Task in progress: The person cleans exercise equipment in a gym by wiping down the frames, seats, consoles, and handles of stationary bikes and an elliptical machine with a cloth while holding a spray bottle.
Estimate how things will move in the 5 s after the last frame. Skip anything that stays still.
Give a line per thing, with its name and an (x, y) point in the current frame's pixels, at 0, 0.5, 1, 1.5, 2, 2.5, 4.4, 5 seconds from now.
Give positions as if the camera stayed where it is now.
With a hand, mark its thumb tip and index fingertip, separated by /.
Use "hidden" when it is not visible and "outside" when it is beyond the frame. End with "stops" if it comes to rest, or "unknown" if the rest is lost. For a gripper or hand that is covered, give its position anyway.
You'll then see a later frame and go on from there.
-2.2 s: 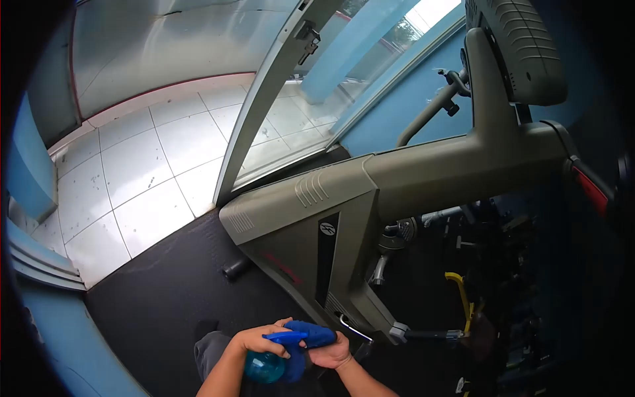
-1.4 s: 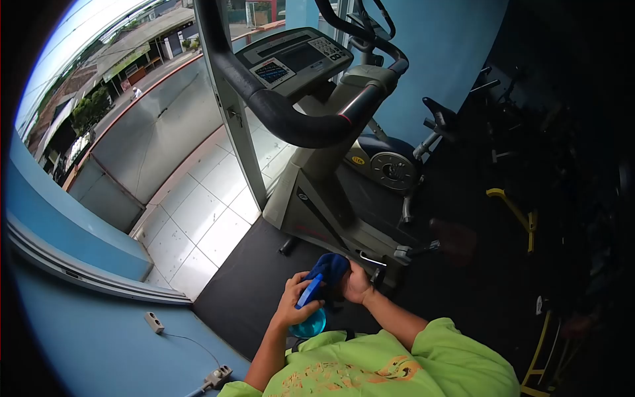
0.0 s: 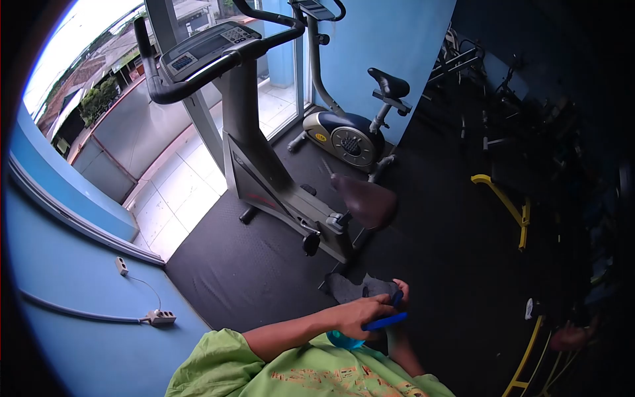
blue spray bottle: (353, 334) (469, 280) (447, 170) (409, 138) (382, 136) (328, 134) (299, 159) (309, 168)
blue and gray cloth: (362, 290) (461, 242) (476, 187) (430, 123) (386, 116) (334, 123) (261, 154) (264, 159)
left hand: (374, 334)/(398, 313) (483, 283)/(496, 271) (454, 166)/(447, 149) (406, 130)/(391, 123) (376, 130)/(362, 130) (322, 132)/(314, 131) (303, 159)/(293, 163) (308, 168)/(299, 175)
right hand: (388, 287)/(393, 282) (464, 245)/(463, 241) (461, 182)/(458, 181) (423, 124)/(416, 121) (380, 120)/(371, 118) (325, 123)/(319, 120) (259, 154)/(259, 154) (259, 161)/(257, 156)

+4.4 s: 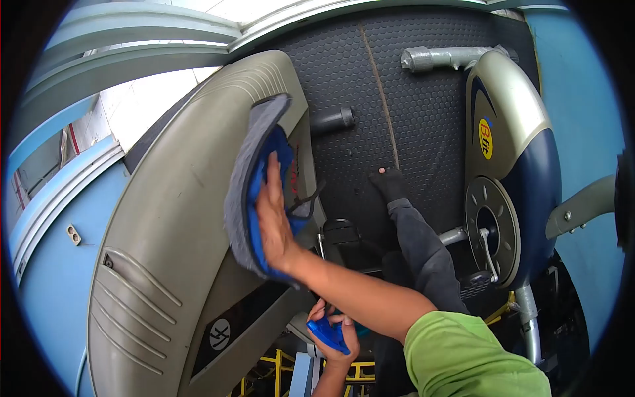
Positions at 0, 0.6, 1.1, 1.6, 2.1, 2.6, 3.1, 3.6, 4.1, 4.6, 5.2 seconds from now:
blue spray bottle: (337, 331) (328, 364) (337, 359) (348, 340) (335, 322) (325, 336) (334, 328) (336, 336) (339, 330) (323, 353) (315, 372)
blue and gray cloth: (256, 189) (252, 255) (302, 266) (310, 233) (308, 163) (323, 233) (323, 198) (339, 281) (347, 289) (339, 299) (293, 307)
left hand: (351, 322)/(324, 312) (327, 360)/(303, 355) (334, 360)/(309, 356) (346, 343)/(323, 336) (338, 326)/(312, 318) (324, 335)/(301, 329) (333, 333)/(313, 326) (334, 337)/(311, 328) (341, 332)/(316, 322) (322, 357)/(305, 347) (321, 378)/(301, 369)
right hand: (246, 206)/(259, 160) (228, 267)/(228, 231) (278, 266)/(285, 232) (369, 178)/(371, 176) (340, 157)/(347, 148) (375, 181)/(382, 179) (375, 180)/(380, 179) (378, 193)/(382, 194) (383, 205)/(387, 203) (378, 205)/(385, 202) (277, 333)/(280, 315)

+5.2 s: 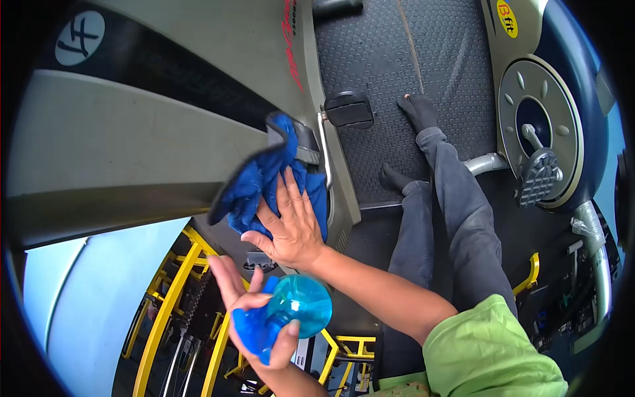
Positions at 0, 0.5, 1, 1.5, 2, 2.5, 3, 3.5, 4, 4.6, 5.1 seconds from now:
blue spray bottle: (288, 312) (290, 320) (318, 276) (315, 271) (320, 278) (340, 305) (442, 380) outside hidden hidden hidden
blue and gray cloth: (266, 184) (279, 173) (339, 185) (335, 143) (288, 153) (384, 271) (480, 353) outside hidden hidden hidden
left hand: (299, 327)/(260, 299) (302, 326)/(262, 300) (328, 281)/(305, 258) (321, 275)/(305, 250) (320, 277)/(305, 247) (345, 299)/(338, 267) (451, 381)/(472, 359) unknown
right hand: (235, 234)/(241, 191) (255, 224)/(265, 175) (331, 176)/(336, 174) (325, 157)/(327, 137) (277, 180)/(274, 154) (372, 282)/(373, 269) (477, 366)/(471, 363) unknown

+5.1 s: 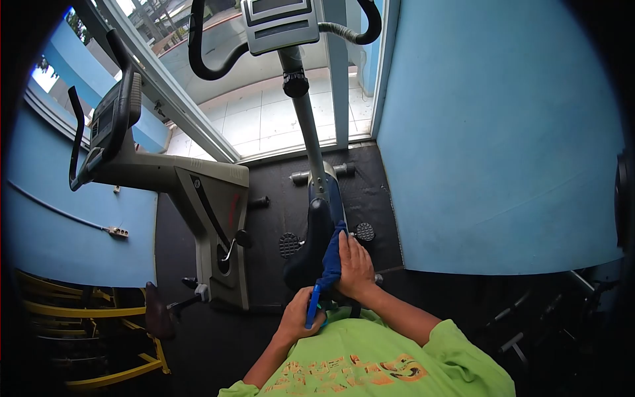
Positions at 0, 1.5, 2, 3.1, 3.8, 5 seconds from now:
blue spray bottle: (315, 310) (314, 307) (268, 336) (316, 319) (314, 321) (320, 319)
blue and gray cloth: (332, 258) (294, 253) (282, 261) (346, 236) (362, 283) (320, 299)
left hand: (322, 313)/(319, 290) (321, 316)/(315, 290) (275, 334)/(269, 310) (319, 317)/(316, 287) stops
right hand: (331, 264)/(342, 234) (296, 259)/(296, 248) (295, 296)/(279, 283) (328, 265)/(330, 236) (364, 274)/(354, 275) (326, 300)/(334, 280)

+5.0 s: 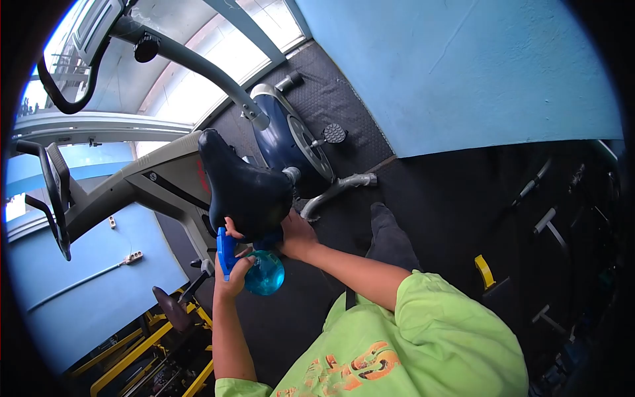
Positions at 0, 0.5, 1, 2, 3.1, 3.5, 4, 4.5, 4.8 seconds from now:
blue spray bottle: (255, 268) (261, 266) (254, 274) (171, 253) (208, 163) (241, 128) (272, 124) (297, 121) (295, 118)
blue and gray cloth: (270, 238) (283, 173) (210, 180) (272, 148) (280, 141) (298, 148) (296, 135) (283, 117) (286, 92)
left hand: (248, 262)/(239, 238) (256, 263)/(242, 240) (258, 272)/(233, 238) (175, 249)/(157, 233) (209, 162)/(196, 158) (246, 132)/(241, 117) (274, 121)/(263, 116) (299, 123)/(290, 116) (296, 119)/(289, 116)
right hand: (276, 237)/(279, 210) (292, 214)/(280, 190) (251, 221)/(222, 206) (270, 149)/(270, 149) (287, 150)/(279, 143) (298, 167)/(287, 150) (292, 141)/(295, 125) (283, 123)/(284, 107) (284, 97)/(285, 91)

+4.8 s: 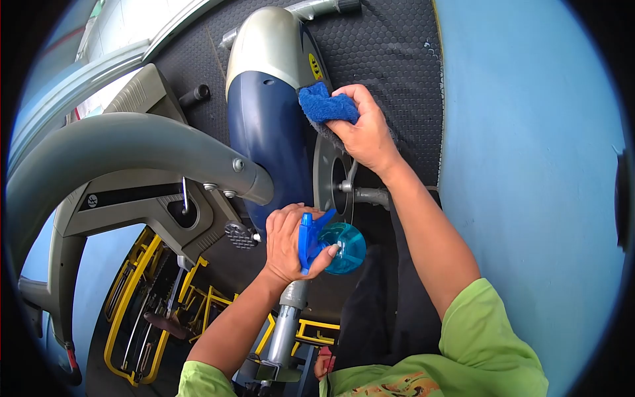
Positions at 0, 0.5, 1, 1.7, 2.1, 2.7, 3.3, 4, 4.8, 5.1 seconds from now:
blue spray bottle: (333, 246) (334, 237) (338, 199) (338, 190) (339, 188) (342, 190) stops
blue and gray cloth: (327, 109) (272, 70) (299, 95) (252, 64) (261, 31) (345, 100) (336, 78) (311, 85) (334, 64) (376, 115)
left hand: (335, 250)/(320, 217) (338, 246)/(324, 226) (334, 225)/(328, 198) (337, 221)/(330, 193) (337, 221)/(332, 196) (326, 210)/(337, 202) (337, 218)/(335, 201) (338, 223)/(334, 196) (338, 222)/(334, 197) (333, 222)/(327, 196)
right hand: (320, 130)/(325, 100) (262, 96)/(294, 43) (288, 123)/(292, 78) (257, 97)/(249, 70) (249, 58)/(258, 23) (339, 90)/(337, 101) (333, 81)/(328, 88) (305, 110)/(305, 93) (327, 69)/(329, 82) (372, 122)/(366, 123)

